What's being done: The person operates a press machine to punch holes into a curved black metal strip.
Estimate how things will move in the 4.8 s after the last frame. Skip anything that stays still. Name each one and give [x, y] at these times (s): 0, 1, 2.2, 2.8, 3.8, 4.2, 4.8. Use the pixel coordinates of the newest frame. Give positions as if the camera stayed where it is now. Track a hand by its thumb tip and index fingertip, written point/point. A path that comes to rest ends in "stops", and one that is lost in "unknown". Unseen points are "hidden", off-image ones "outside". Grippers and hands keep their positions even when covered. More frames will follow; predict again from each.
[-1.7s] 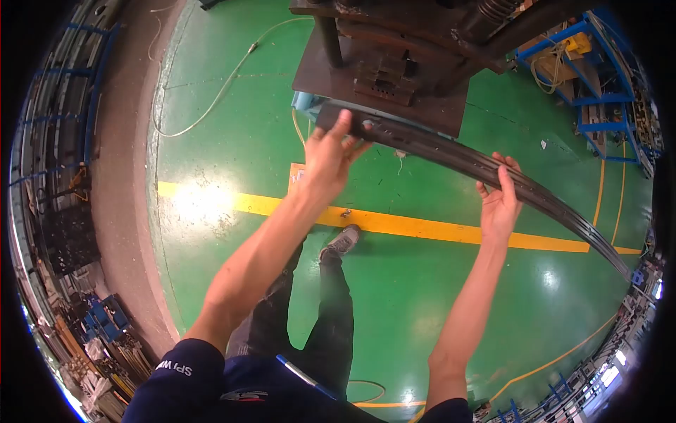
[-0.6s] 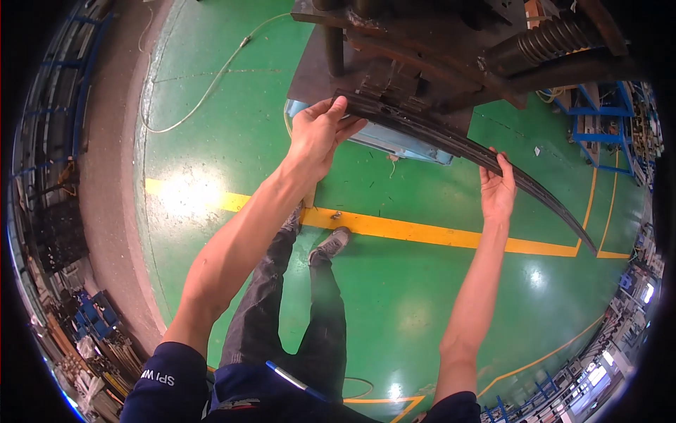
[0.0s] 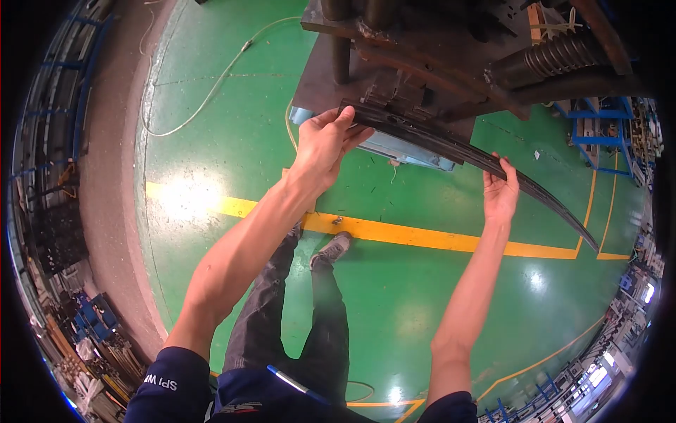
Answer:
curved black metal strip: [484, 160] [485, 162] [481, 159] [500, 157] [536, 178] stops
left hand: [351, 106]/[355, 112] [349, 106]/[357, 110] [349, 99]/[358, 108] [357, 91]/[360, 97] [350, 88]/[357, 98] [350, 88]/[359, 97] [356, 90]/[359, 94]
right hand: [504, 160]/[505, 157] [504, 164]/[504, 159] [453, 142]/[449, 140] [444, 123]/[441, 134] [444, 122]/[440, 125] stops

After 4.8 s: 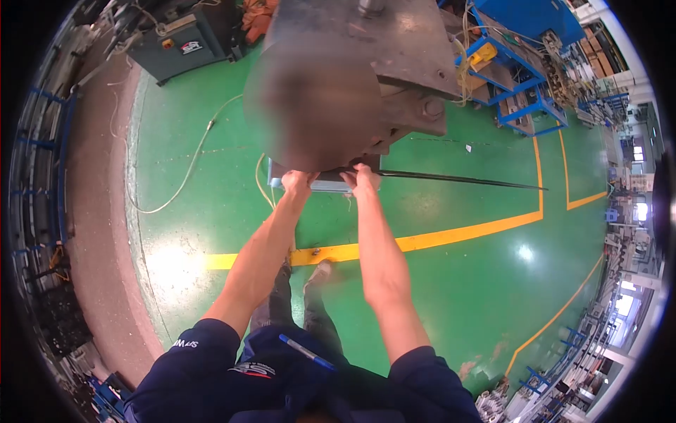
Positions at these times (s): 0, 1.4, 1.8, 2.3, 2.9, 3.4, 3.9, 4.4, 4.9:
curved black metal strip: [428, 177] [498, 260] [553, 355] [524, 374] outside outside outside outside outside
left hand: [304, 162]/[306, 164] [393, 351]/[391, 317] [395, 410]/[412, 387] outside outside outside outside outside outside
right hand: [358, 164]/[355, 167] [463, 306]/[465, 295] [475, 416]/[505, 392] outside outside outside outside outside outside

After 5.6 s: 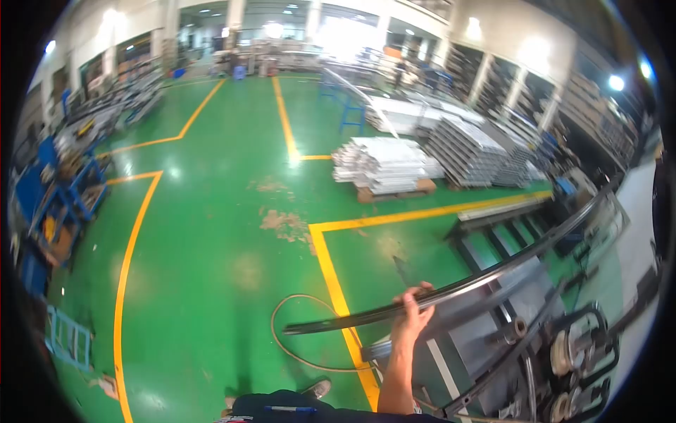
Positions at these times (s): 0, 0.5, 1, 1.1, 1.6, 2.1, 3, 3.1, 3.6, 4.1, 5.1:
curved black metal strip: [459, 288] [196, 284] [30, 271] hidden hidden hidden hidden hidden hidden hidden hidden
left hand: [234, 395]/[230, 392] outside outside outside unknown
right hand: [415, 294]/[432, 283] [147, 283]/[150, 270] unknown

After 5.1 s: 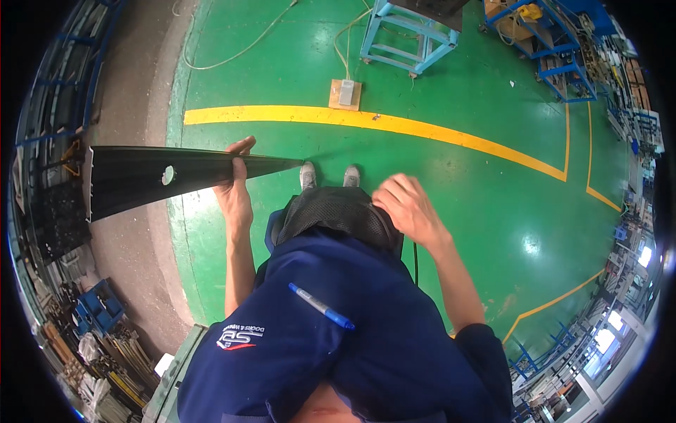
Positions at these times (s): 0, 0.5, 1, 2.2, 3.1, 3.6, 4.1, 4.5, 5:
curved black metal strip: [206, 169] [211, 170] [208, 165] [236, 190] [240, 131] [265, 117] [376, 78] [368, 55] [346, 71]
left hand: [235, 156]/[245, 142] [242, 158]/[252, 144] [232, 154]/[244, 140] [277, 173]/[276, 173] [269, 135]/[272, 130] [285, 139]/[285, 130] [299, 172]/[301, 163] [306, 48]/[330, 41] [312, 48]/[317, 48]
right hand: [377, 204]/[377, 199] [366, 216]/[364, 204] [377, 244]/[382, 229] [359, 196]/[352, 196] [421, 260]/[414, 258] [335, 161]/[348, 112] [436, 53]/[422, 70] [488, 90]/[479, 82] [429, 35]/[439, 21]

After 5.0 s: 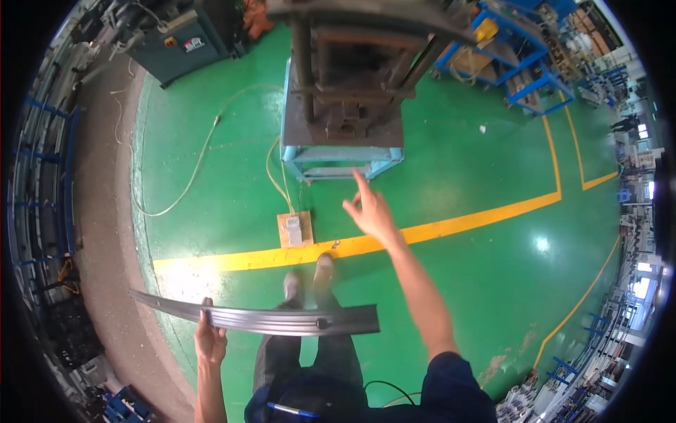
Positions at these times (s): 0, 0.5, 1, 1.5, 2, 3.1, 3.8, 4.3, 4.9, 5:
curved black metal strip: [248, 320] [267, 326] [258, 319] [242, 320] [231, 312] [268, 130] [268, 131] [266, 131] [259, 128] [258, 127]
left hand: [201, 313]/[208, 300] [246, 326]/[252, 320] [252, 315]/[254, 311] [259, 318]/[258, 314] [254, 305]/[247, 301] [238, 128]/[235, 125] [238, 133]/[241, 133] [240, 133]/[242, 134] [241, 126]/[241, 131] [242, 125]/[241, 131]
right hand: [347, 205]/[357, 170] [346, 160]/[354, 148] [339, 157]/[346, 132] [346, 177]/[352, 148] [354, 199]/[362, 204] [371, 138]/[370, 145] [368, 131]/[367, 138] [368, 129]/[367, 135] stops

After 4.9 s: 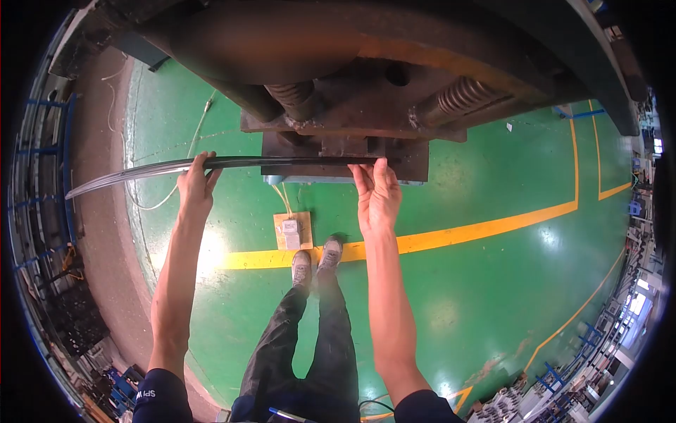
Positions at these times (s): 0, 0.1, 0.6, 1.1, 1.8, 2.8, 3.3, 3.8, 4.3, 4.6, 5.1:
curved black metal strip: [222, 162] [219, 162] [224, 164] [235, 166] [243, 169] [312, 165] [311, 168] [266, 188] [332, 282] [345, 288] [339, 274]
left hand: [204, 152]/[207, 154] [204, 152]/[207, 155] [299, 146]/[316, 158] [300, 144]/[319, 143] [293, 141]/[311, 142] [294, 147]/[320, 152] [302, 144]/[318, 153] [223, 164]/[231, 165] [279, 280]/[265, 244] [305, 288]/[287, 256] [290, 275]/[276, 244]
right hand: [383, 160]/[377, 168] [383, 161]/[377, 167] [383, 160]/[376, 164] [384, 161]/[376, 165] [381, 173]/[383, 159] [401, 175]/[408, 171] [405, 180]/[401, 172] [388, 173]/[390, 172] [428, 286]/[433, 270] [431, 289]/[431, 278] [426, 279]/[429, 268]

